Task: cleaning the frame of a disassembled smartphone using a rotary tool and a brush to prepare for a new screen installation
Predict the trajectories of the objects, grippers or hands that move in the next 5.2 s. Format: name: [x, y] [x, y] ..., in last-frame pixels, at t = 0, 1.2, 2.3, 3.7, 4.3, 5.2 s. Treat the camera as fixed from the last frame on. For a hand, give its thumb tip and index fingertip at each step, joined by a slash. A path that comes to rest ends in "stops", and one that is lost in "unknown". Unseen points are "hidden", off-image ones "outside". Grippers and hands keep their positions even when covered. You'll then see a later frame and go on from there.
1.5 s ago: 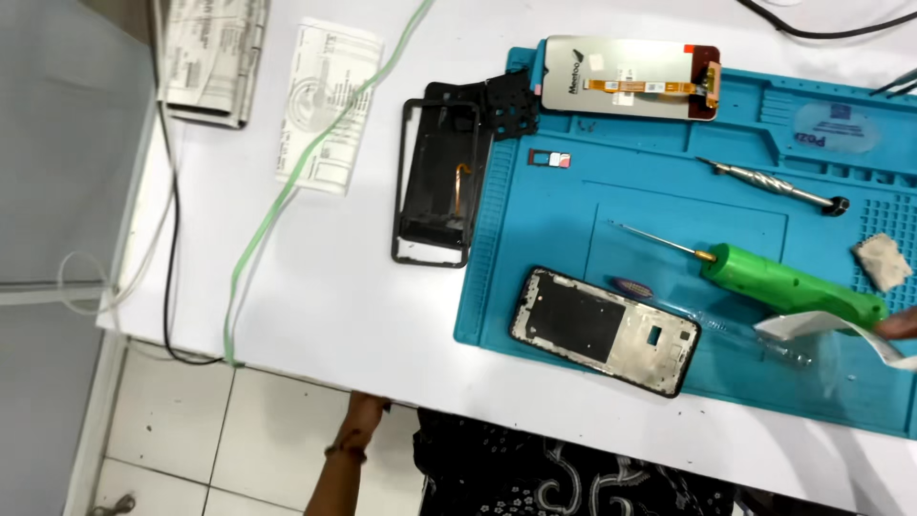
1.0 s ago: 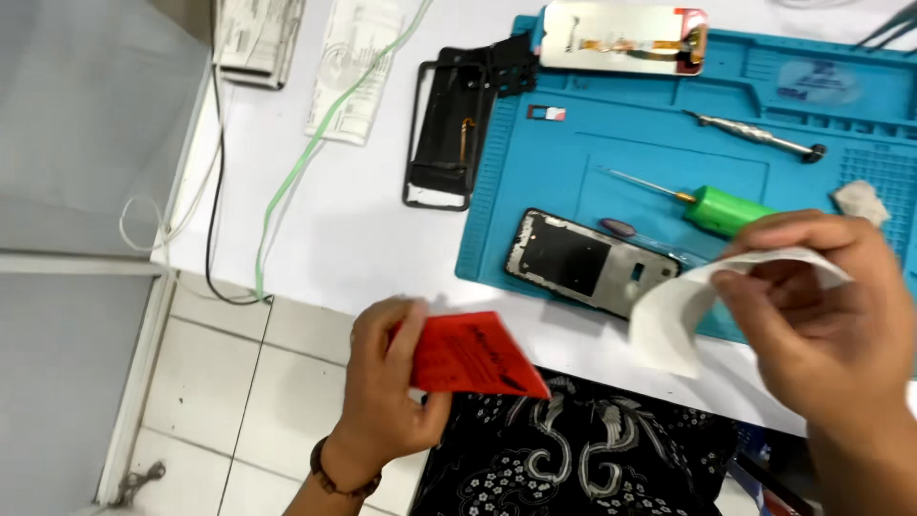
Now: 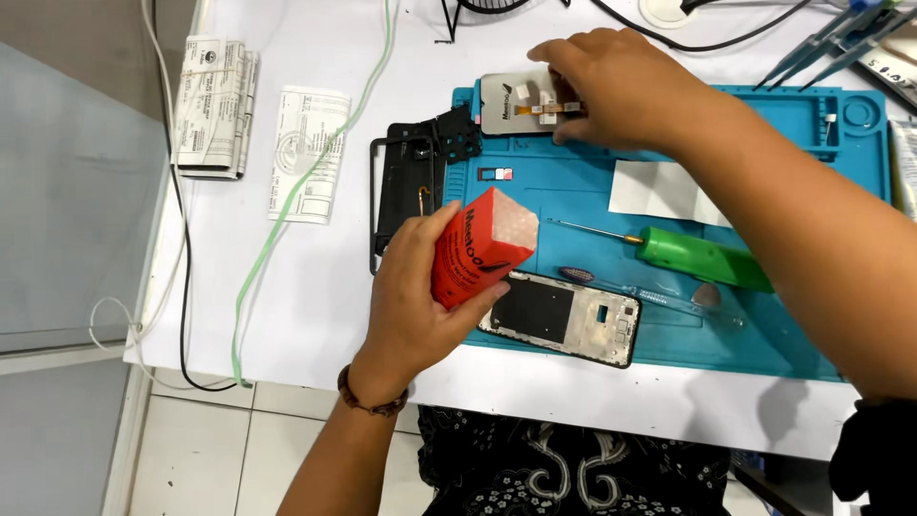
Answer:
red packaging sleeve: [477, 251] [486, 256] [421, 232] [245, 130] stops
white paper slip: [662, 192] [662, 192] [465, 255] hidden hidden [277, 138]
phone screen panel: [537, 103] [552, 158] hidden hidden hidden hidden
green rotary tool: [702, 259] [702, 259] [702, 259] [702, 259] [702, 259] [767, 259]
left hand: [507, 286]/[460, 206] [522, 298]/[482, 197] [419, 247]/[423, 204] [324, 206]/[307, 167] [571, 355]/[548, 255] [549, 364]/[515, 261]
right hand: [564, 139]/[537, 52] [543, 255]/[517, 133] [486, 237]/[522, 243] [899, 442]/[909, 445] [823, 389]/[832, 393] [727, 276]/[743, 234]

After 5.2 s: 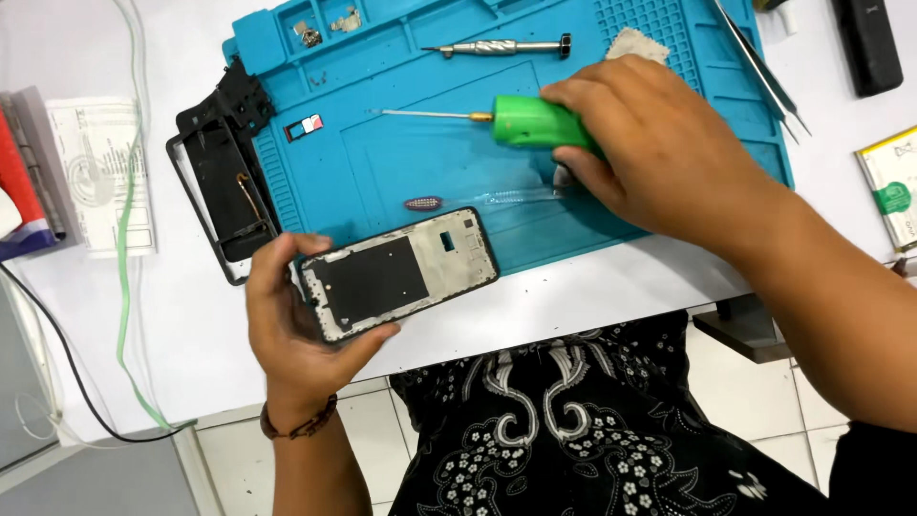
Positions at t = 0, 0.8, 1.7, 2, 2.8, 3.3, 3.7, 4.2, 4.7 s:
silver and black phone midframe: [400, 274] [349, 294] [323, 289] [342, 290] [348, 296] stops
green rotary tool: [559, 125] [579, 289] [604, 299] [596, 326] [500, 441] [500, 442] [497, 443] [501, 454] [493, 453]
left hand: [390, 325]/[285, 237] [221, 312]/[266, 217] [255, 283]/[216, 250] [293, 277]/[239, 260] [491, 360]/[518, 384] [498, 364]/[515, 389] [494, 364]/[514, 387] [508, 374]/[524, 396] [493, 383]/[516, 402]
right hand: [558, 152]/[552, 96] [568, 320]/[562, 262] [607, 329]/[592, 272] [604, 352]/[574, 311] [589, 299]/[567, 261] [503, 301]/[507, 309] [500, 289]/[505, 296] [527, 288]/[531, 295] [786, 232]/[782, 247]

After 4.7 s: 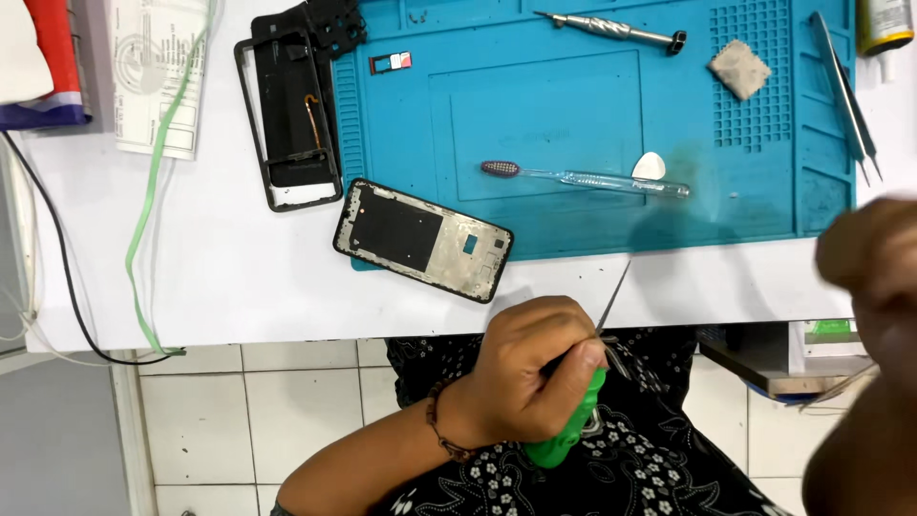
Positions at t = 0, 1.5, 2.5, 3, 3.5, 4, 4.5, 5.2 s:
silver and black phone midframe: [423, 241] [472, 253] [489, 251] stops
green rotary tool: [570, 416] [701, 287] [757, 290] [759, 291] [761, 291] [738, 280] [681, 261] [586, 236]
left hand: [596, 342]/[601, 369] [448, 281]/[453, 258] [470, 278]/[473, 259] [471, 278]/[471, 259] [471, 278]/[471, 258] [470, 276]/[470, 259] stops
right hand: [859, 259]/[847, 274] [695, 320]/[685, 241] [746, 316]/[729, 238] [747, 315]/[732, 237] [748, 314]/[733, 240] [727, 307]/[713, 226] [678, 291]/[671, 216] [595, 287]/[579, 193]

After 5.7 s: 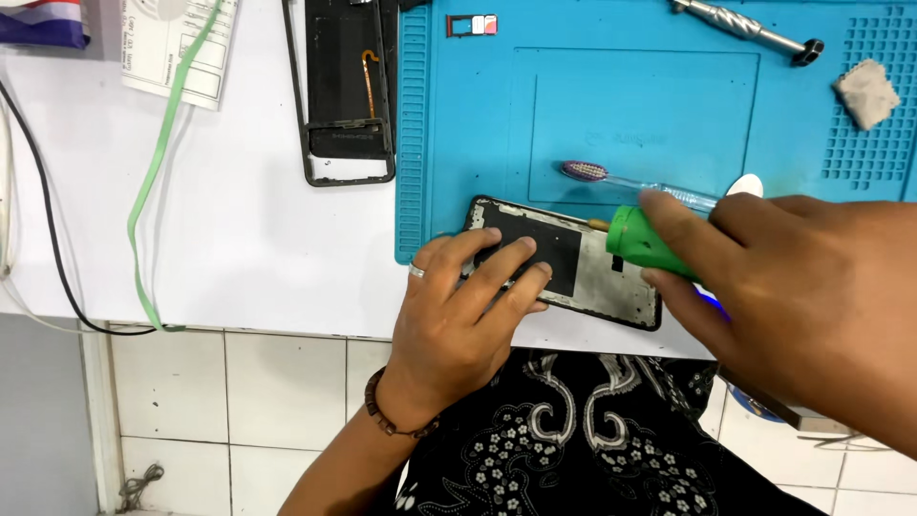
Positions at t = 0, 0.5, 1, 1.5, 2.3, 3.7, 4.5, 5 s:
silver and black phone midframe: [563, 262] [565, 261] [566, 263] [566, 264] [567, 262] [570, 267] [658, 356] [512, 230]
green rotary tool: [656, 245] [644, 243] [679, 257] [647, 254] [678, 249] [719, 289] [800, 276] [721, 337]
left hand: [542, 284]/[544, 269] [543, 283]/[544, 269] [542, 283]/[544, 269] [544, 287]/[545, 269] [545, 286]/[544, 271] [548, 290]/[548, 270] [697, 406]/[718, 307] [373, 223]/[523, 134]
right hand: [655, 276]/[653, 199] [644, 284]/[646, 202] [673, 293]/[680, 212] [649, 302]/[655, 204] [672, 285]/[661, 200] [675, 325]/[710, 267] [718, 319]/[744, 283] [713, 369]/[707, 308]

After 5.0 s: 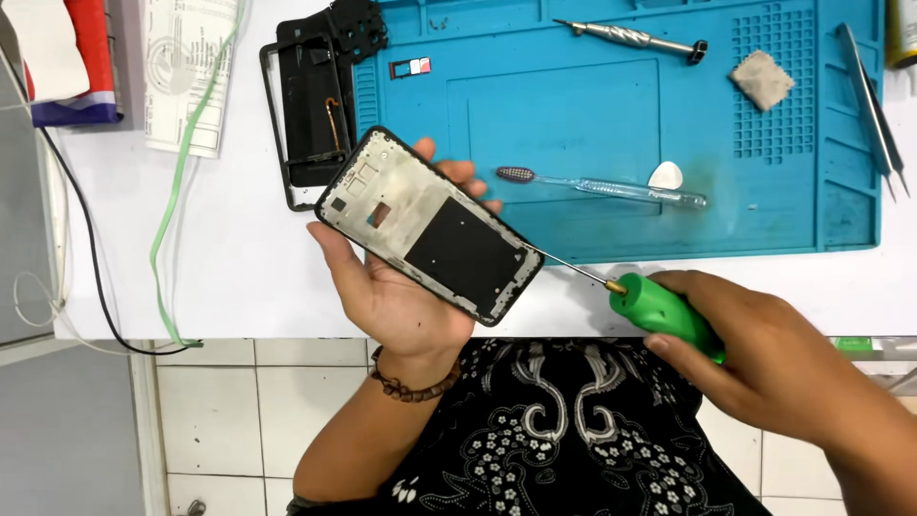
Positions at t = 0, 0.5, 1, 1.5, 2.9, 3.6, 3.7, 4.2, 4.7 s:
silver and black phone midframe: [430, 225] [421, 234] [437, 243] [421, 241] [415, 239] [425, 244] [422, 246] [421, 246] [448, 287]
green rotary tool: [665, 314] [670, 317] [648, 302] [646, 309] [638, 284] [531, 237] [528, 239] [520, 243] [593, 242]
left hand: [313, 227]/[428, 147] [302, 255]/[391, 157] [325, 260]/[393, 167] [317, 275]/[368, 172] [337, 256]/[335, 187] [353, 253]/[342, 184] [349, 256]/[342, 184] [353, 260]/[337, 186] [355, 250]/[388, 165]
right hand: [659, 344]/[652, 289] [661, 346]/[662, 284] [640, 328]/[650, 270] [637, 331]/[649, 276] [624, 309]/[631, 248] [523, 260]/[538, 203] [523, 264]/[536, 206] [514, 267]/[529, 208] [584, 267]/[590, 201]

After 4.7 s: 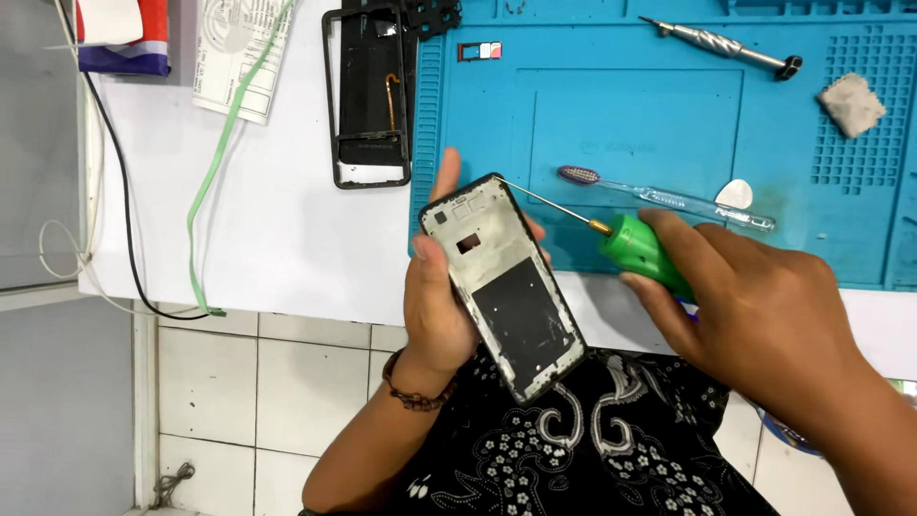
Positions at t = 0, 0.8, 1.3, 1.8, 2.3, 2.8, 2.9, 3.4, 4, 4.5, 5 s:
silver and black phone midframe: [503, 287] [522, 271] [525, 269] [511, 297] [518, 325] [514, 323] [507, 321] [510, 328] [530, 288] [473, 276] [474, 262]
green rotary tool: [649, 255] [658, 278] [652, 277] [676, 273] [691, 293] [680, 285] [687, 289] [694, 288] [709, 253] [676, 310] [724, 305]
left hand: [419, 239]/[449, 153] [460, 275]/[472, 178] [470, 273]/[479, 179] [444, 232]/[500, 171] [471, 234]/[553, 253] [482, 229]/[571, 259] [478, 229]/[568, 259] [495, 228]/[587, 279] [503, 288]/[535, 221] [460, 273]/[489, 221] [479, 246]/[494, 218]
right hand: [637, 280]/[651, 212] [645, 309]/[647, 234] [637, 303]/[644, 239] [662, 302]/[673, 232] [678, 325]/[681, 248] [672, 319]/[677, 248] [675, 321]/[681, 250] [685, 319]/[680, 247] [650, 259]/[667, 223] [665, 340]/[659, 280] [714, 335]/[712, 269]

